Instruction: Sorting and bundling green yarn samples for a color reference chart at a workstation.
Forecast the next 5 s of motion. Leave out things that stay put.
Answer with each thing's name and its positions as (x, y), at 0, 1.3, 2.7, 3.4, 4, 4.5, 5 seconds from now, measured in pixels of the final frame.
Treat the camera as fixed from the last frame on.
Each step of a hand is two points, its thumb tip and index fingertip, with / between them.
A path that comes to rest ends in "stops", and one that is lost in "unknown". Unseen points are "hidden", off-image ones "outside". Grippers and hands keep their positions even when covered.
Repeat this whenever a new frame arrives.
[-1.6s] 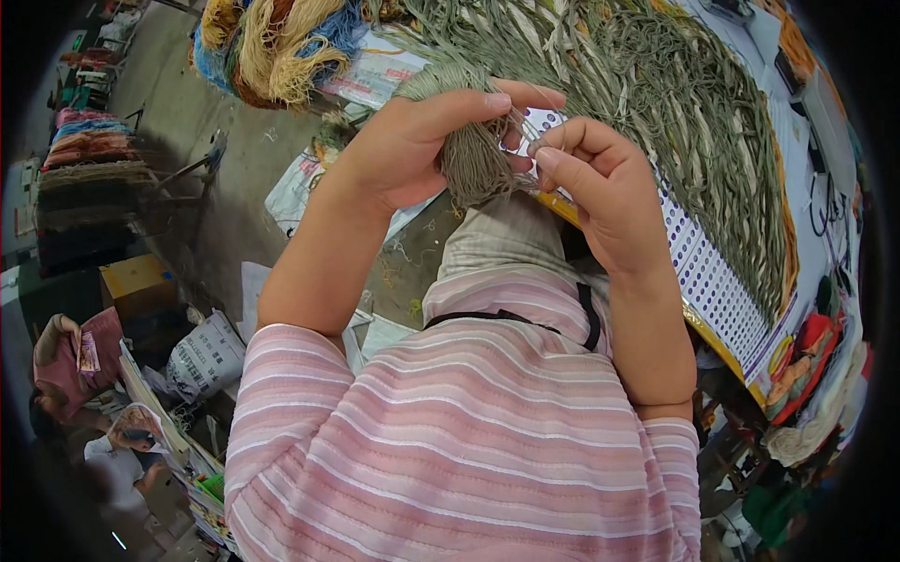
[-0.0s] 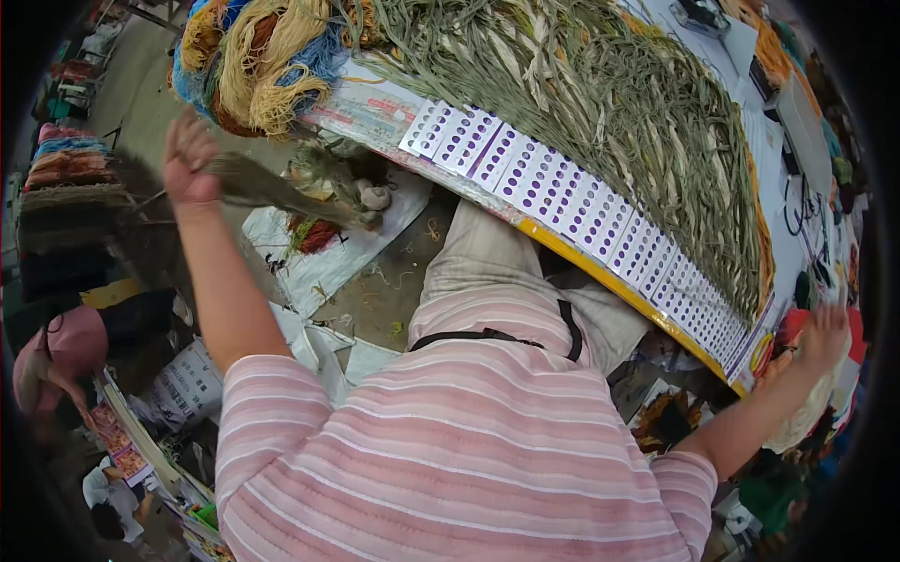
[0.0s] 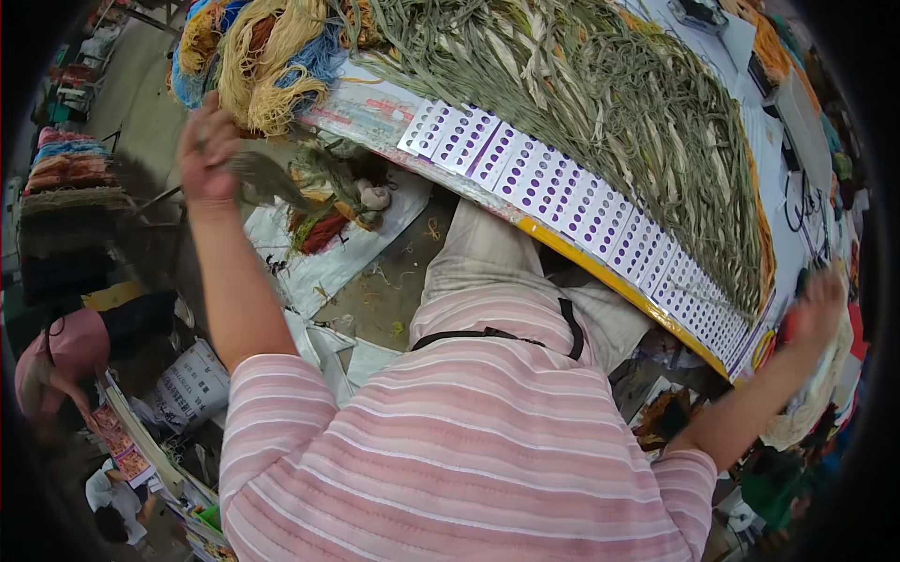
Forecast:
green yarn hank: (264, 174) (404, 128) (467, 147) (458, 119) (454, 117) stops
green yarn strand: hidden hidden (511, 123) (521, 162) stops
left hand: (192, 121)/(210, 102) (428, 61)/(434, 63) (496, 81)/(548, 97) (521, 147)/(547, 109) (523, 163)/(545, 107) (522, 190)/(549, 102) (510, 185)/(543, 102)
right hand: (826, 276)/(825, 255) (505, 129)/(507, 126) (527, 139)/(513, 133) (551, 178)/(532, 173) (563, 177)/(539, 176) (528, 203)/(540, 166) (533, 207)/(544, 154)

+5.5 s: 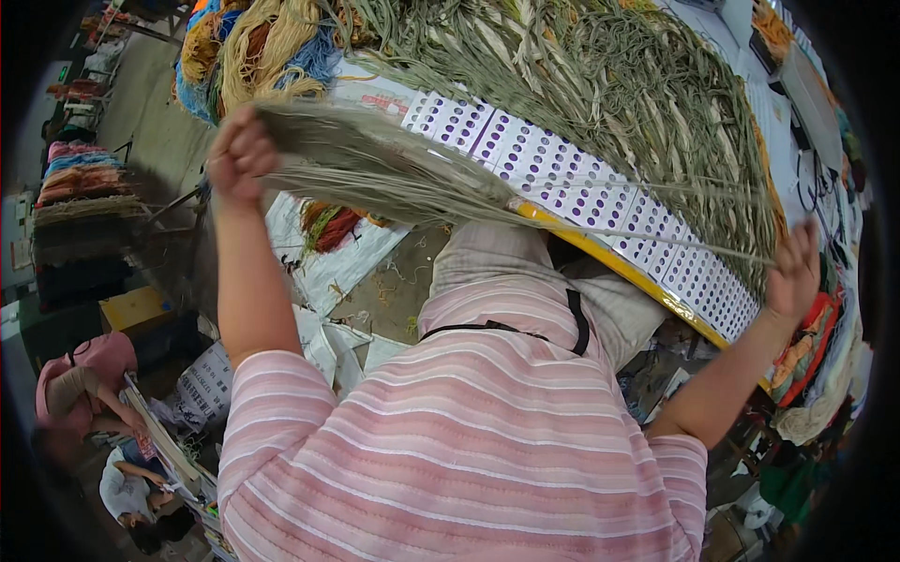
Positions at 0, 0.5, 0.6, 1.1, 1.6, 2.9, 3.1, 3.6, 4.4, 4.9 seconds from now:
green yarn hank: (330, 148) (270, 163) (326, 128) (448, 92) (391, 121) (351, 58) (466, 140) (467, 171) (484, 177) (344, 155)
green yarn strand: (661, 242) (572, 162) (557, 151) (502, 115) (506, 119) (483, 94) hidden hidden hidden hidden
green yarn strand: hidden hidden hidden hidden hidden hidden hidden (520, 134) (527, 128) (665, 259)
left hand: (237, 114)/(244, 122) (190, 107)/(208, 82) (329, 74)/(351, 66) (495, 117)/(490, 131) (393, 42)/(398, 52) outside (498, 75)/(552, 94) (489, 101)/(552, 113) (506, 114)/(574, 121) (255, 91)/(245, 113)
right hand: (810, 238)/(808, 213) (832, 266)/(829, 241) (735, 164)/(722, 145) (515, 120)/(515, 118) (531, 137)/(534, 129) (524, 134)/(529, 116) (494, 134)/(500, 116) (539, 159)/(523, 153) (533, 148)/(519, 143) (797, 271)/(794, 257)

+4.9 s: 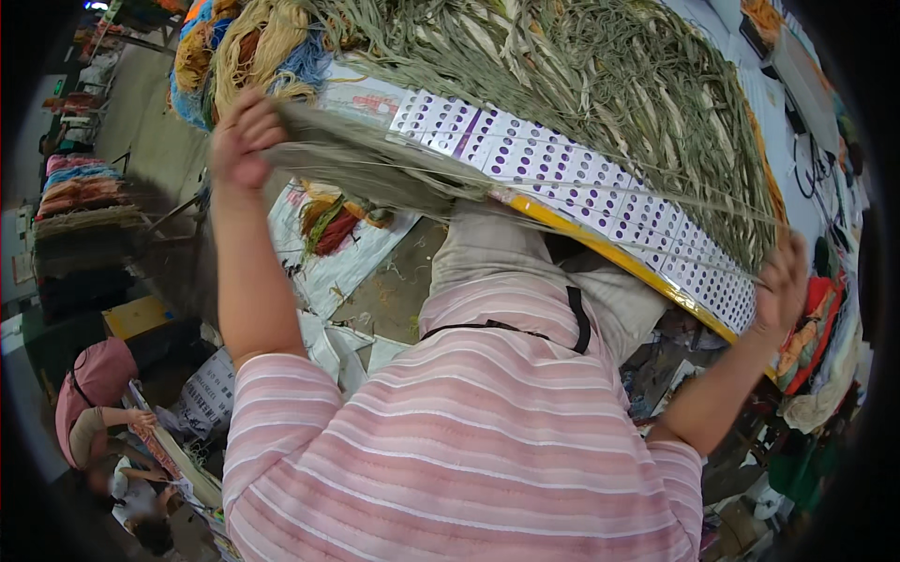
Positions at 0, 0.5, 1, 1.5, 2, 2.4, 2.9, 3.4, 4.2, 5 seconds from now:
green yarn hank: (337, 155) (219, 162) (435, 105) (448, 102) (429, 122) (454, 78) (308, 60) (503, 167) (509, 190) (504, 172)
green yarn strand: (661, 246) (635, 204) (618, 180) (517, 121) (513, 123) (526, 116) (489, 97) hidden hidden hidden
green yarn strand: hidden hidden hidden hidden hidden hidden hidden (547, 143) (565, 176) (558, 143)
left hand: (249, 94)/(240, 116) (137, 132)/(142, 127) (493, 123)/(503, 124) (511, 118)/(511, 128) (448, 54)/(454, 63) (501, 97)/(485, 93) outside (534, 95)/(589, 125) (545, 142)/(576, 138) (534, 98)/(579, 97)
right hand: (799, 257)/(795, 243) (854, 327)/(854, 313) (522, 126)/(525, 128) (527, 141)/(524, 131) (541, 137)/(545, 134) (539, 138)/(541, 120) (537, 141)/(541, 123) (571, 156)/(556, 163) (591, 182)/(574, 188) (557, 187)/(553, 183)

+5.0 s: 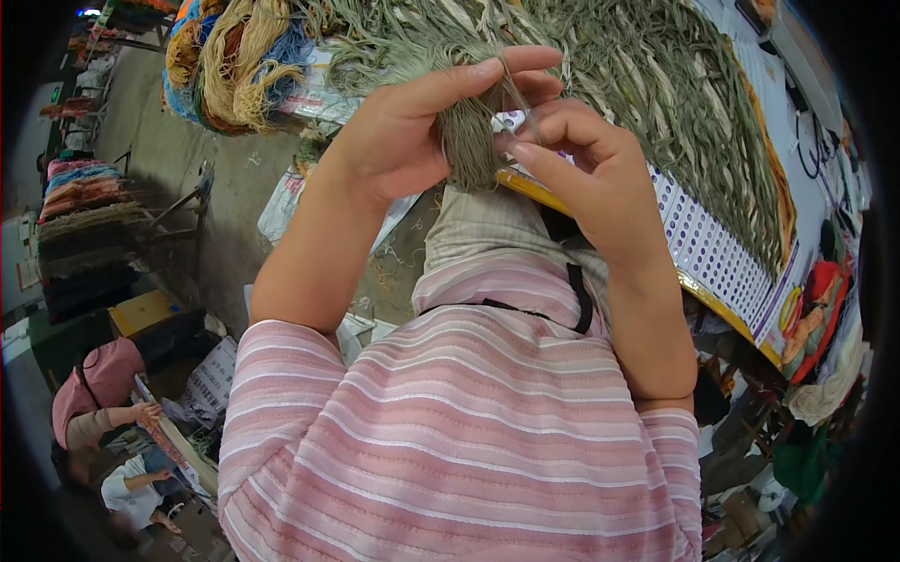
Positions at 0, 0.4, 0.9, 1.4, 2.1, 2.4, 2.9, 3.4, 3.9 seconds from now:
green yarn hank: (465, 138) (341, 105) (252, 160) (458, 84) (404, 102) (467, 73) (300, 51) (483, 112) (463, 128)
green yarn strand: (520, 105) (686, 214) (644, 205) (623, 202) (516, 101) (526, 94) (441, 50) hidden hidden
left hand: (487, 59)/(544, 60) (245, 112)/(261, 111) (167, 118)/(184, 87) (504, 105)/(510, 108) (405, 22)/(414, 31) (513, 99)/(511, 86) outside (516, 30)/(575, 59) (495, 52)/(547, 67)
right hand: (522, 150)/(521, 148) (820, 220)/(817, 208) (837, 264)/(838, 239) (528, 109)/(529, 111) (540, 122)/(539, 114) (540, 102)/(546, 100) (542, 126)/(538, 106) (523, 109)/(519, 98) (551, 121)/(540, 115)

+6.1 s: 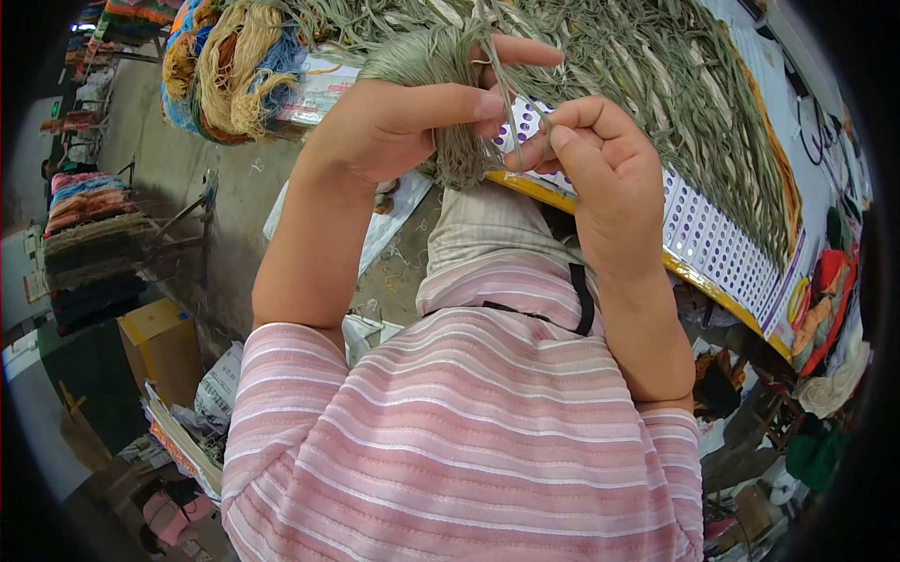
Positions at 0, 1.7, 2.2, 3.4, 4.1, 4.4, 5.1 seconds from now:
green yarn hank: (439, 67) (245, 150) (444, 92) (442, 83) (475, 78) (417, 103) (366, 83)
green yarn strand: (520, 105) hidden (529, 130) (563, 106) (533, 106) (530, 108) (506, 83)
left hand: (503, 111)/(540, 57) (157, 131)/(168, 103) (497, 104)/(511, 102) (491, 93)/(501, 83) (521, 102)/(515, 122) (419, 29)/(426, 40) outside/(358, 6)
right hand: (558, 132)/(544, 123) (851, 354)/(857, 332) (552, 100)/(547, 109) (634, 101)/(622, 94) (544, 116)/(541, 112) (552, 128)/(556, 119) (557, 124)/(553, 105)

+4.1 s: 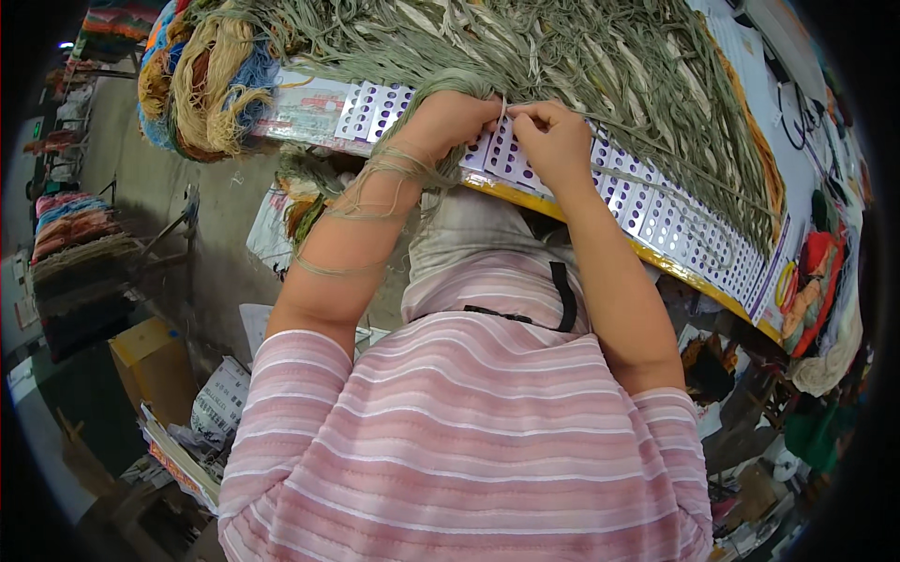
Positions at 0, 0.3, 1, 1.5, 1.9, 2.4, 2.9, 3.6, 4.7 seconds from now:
green yarn hank: (447, 84) (389, 114) (337, 97) (418, 89) (445, 146) (440, 160) (412, 99) (404, 100) (191, 196)
green yarn strand: (506, 110) (503, 112) (478, 88) hidden hidden hidden hidden hidden hidden
green yarn strand: hidden hidden hidden hidden (490, 110) (491, 117) (495, 121) (489, 134) (682, 338)
left hand: (495, 106)/(489, 126) (387, 38)/(395, 49) (334, 10)/(326, 19) (415, 1)/(478, 0) (460, 65)/(528, 74) (465, 86)/(525, 78) (470, 130)/(498, 62) (479, 130)/(501, 57) (126, 155)/(130, 135)
right hand: (518, 119)/(514, 115) (527, 131)/(530, 121) (532, 126)/(527, 107) (519, 105)/(520, 88) (504, 130)/(487, 126) (514, 136)/(494, 134) (521, 140)/(499, 136) (500, 156)/(495, 146) (855, 343)/(854, 324)

